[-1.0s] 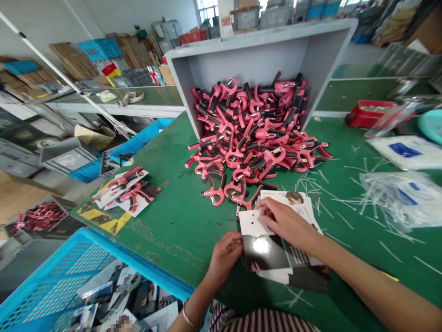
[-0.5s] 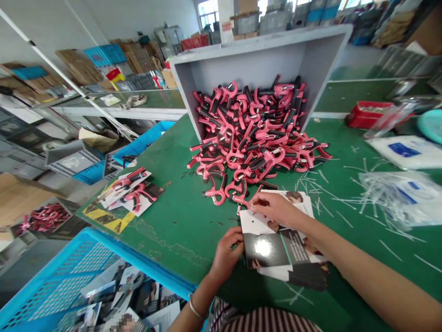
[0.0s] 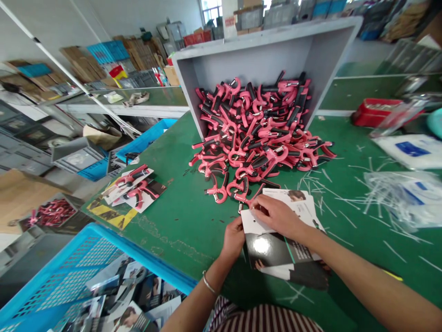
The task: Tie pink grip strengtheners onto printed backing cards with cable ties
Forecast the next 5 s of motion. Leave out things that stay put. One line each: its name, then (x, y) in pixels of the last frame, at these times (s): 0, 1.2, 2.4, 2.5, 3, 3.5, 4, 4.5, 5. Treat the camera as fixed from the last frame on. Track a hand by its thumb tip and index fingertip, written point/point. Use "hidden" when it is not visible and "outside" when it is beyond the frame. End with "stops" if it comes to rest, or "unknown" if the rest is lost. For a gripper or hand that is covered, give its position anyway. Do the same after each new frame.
printed backing card: (280, 242) (284, 221) (296, 244) stops
white cable tie: (251, 212) (264, 240) hidden hidden hidden hidden hidden hidden hidden
left hand: (254, 226)/(255, 217) (256, 223)/(251, 213) (292, 210)/(291, 201) (291, 207)/(291, 200) (287, 213)/(295, 210) (295, 225)/(299, 226) (294, 227)/(300, 227) (294, 229)/(300, 229) (299, 231)/(302, 236)
right hand: (256, 209)/(252, 211) (334, 214)/(322, 210) (311, 239)/(317, 238) (310, 235)/(318, 237) (306, 256)/(300, 248) (302, 235)/(297, 238) (297, 238)/(296, 244) (297, 237)/(294, 242) (299, 227)/(296, 224)

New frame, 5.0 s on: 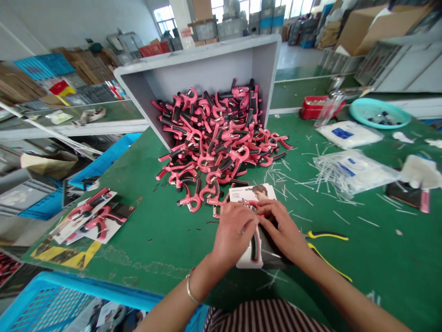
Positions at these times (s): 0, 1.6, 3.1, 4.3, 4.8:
printed backing card: (260, 231) (263, 238) (259, 232) (260, 229) (242, 227)
pink grip strengthener: (257, 218) (267, 225) (262, 222) (263, 223) (241, 219)
right hand: (260, 217)/(258, 215) (265, 246)/(270, 247) (268, 242)/(273, 248) (261, 240)/(262, 244) (308, 254)/(307, 220)

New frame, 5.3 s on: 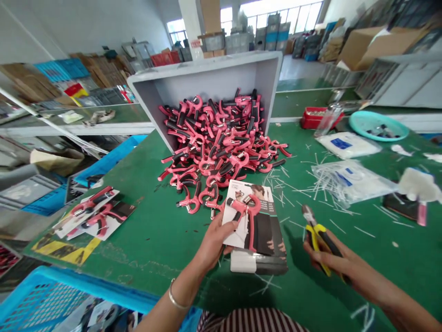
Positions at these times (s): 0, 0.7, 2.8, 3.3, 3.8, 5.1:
printed backing card: (250, 219) (250, 219) (108, 215) stops
pink grip strengthener: (248, 213) (250, 215) (103, 215) stops
yellow-handled cutting pliers: (319, 238) (275, 222) (298, 242) stops
printed backing card: (269, 251) (269, 251) (269, 251) (269, 251) (269, 251) (230, 235)
white cable tie: hidden hidden hidden hidden (294, 221) (239, 219)
left hand: (238, 223)/(239, 221) (241, 222)/(241, 218) (181, 213)/(183, 206) (239, 218)/(247, 210) (277, 235)/(286, 231) (225, 234)/(226, 231)
right hand: (316, 247)/(304, 234) (277, 227)/(270, 209) (304, 212)/(302, 210) (321, 196)/(319, 198) (290, 224)/(288, 231) (235, 222)/(232, 222)

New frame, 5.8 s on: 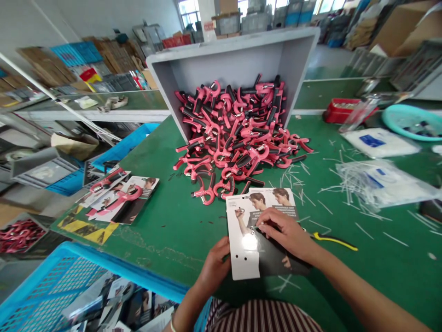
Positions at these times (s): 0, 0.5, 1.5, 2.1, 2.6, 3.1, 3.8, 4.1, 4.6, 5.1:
printed backing card: (254, 235) (258, 235) (261, 231) (277, 206) (273, 214) (269, 223) (274, 243) (276, 242) (282, 244) (282, 248)
white cable tie: hidden hidden hidden hidden hidden (329, 220) (314, 220) (294, 224) (291, 196) (272, 199)
left hand: (240, 254)/(248, 250) (252, 237)/(254, 236) (254, 230)/(247, 214) (254, 196)/(255, 191) (279, 121)/(283, 118) (264, 228)/(265, 221) (245, 216)/(248, 207) (252, 219)/(255, 208) (261, 214)/(259, 205) (249, 247)/(257, 238)
right hand: (261, 225)/(260, 229) (266, 222)/(266, 224) (303, 213)/(295, 212) (320, 159)/(312, 162) (244, 129)/(233, 92) (293, 225)/(288, 231) (281, 212)/(276, 211) (271, 216)/(265, 214) (271, 207)/(270, 210) (268, 204)/(266, 207)

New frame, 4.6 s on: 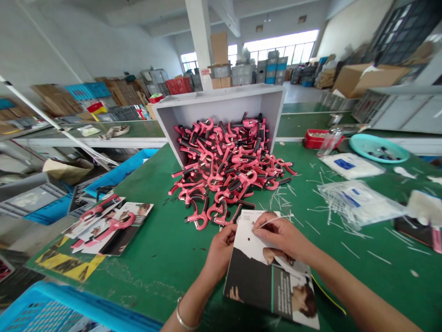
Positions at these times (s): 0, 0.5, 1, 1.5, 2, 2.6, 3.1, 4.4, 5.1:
printed backing card: (268, 267) (270, 272) (278, 270) (269, 281) (265, 286) (265, 294) (254, 241) (268, 255) (268, 255)
white cable tie: (274, 219) (259, 223) (257, 226) (255, 237) (245, 247) hidden hidden hidden hidden
left hand: (248, 238)/(248, 229) (239, 272)/(246, 263) (239, 252)/(247, 253) (249, 256)/(255, 257) (245, 263)/(244, 245) (239, 256)/(242, 249) (227, 241)/(221, 237) (253, 240)/(257, 236) (266, 233)/(270, 233)
right hand: (257, 230)/(257, 234) (255, 227)/(254, 231) (252, 229)/(253, 231) (254, 240)/(250, 244) (248, 257)/(246, 248) (244, 274)/(243, 270) (293, 191)/(284, 190) (292, 246)/(295, 254) (270, 237)/(268, 242)

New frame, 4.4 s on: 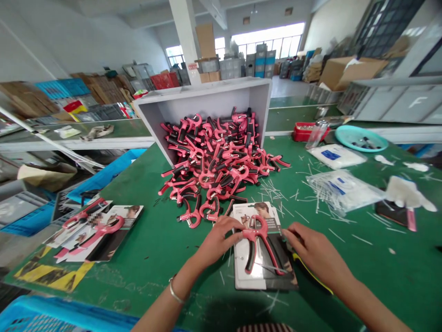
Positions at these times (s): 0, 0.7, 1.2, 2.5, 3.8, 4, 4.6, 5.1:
printed backing card: (262, 247) (262, 247) (262, 247) (262, 247) (252, 245) (253, 242) stops
pink grip strengthener: (258, 237) (257, 234) (257, 234) (250, 237) (252, 238) (252, 235) (253, 228) (253, 228)
left hand: (243, 233)/(248, 228) (257, 224)/(261, 224) (256, 226)/(260, 225) (244, 266)/(239, 259) (245, 257)/(247, 257) (245, 248)/(247, 248) (246, 241)/(247, 242) (246, 246)/(247, 251)
right hand: (281, 235)/(284, 242) (260, 228)/(259, 233) (257, 235)/(257, 241) (254, 269)/(256, 269) (251, 257)/(253, 262) (249, 245)/(248, 251) (250, 241)/(249, 244) (250, 246)/(251, 246)

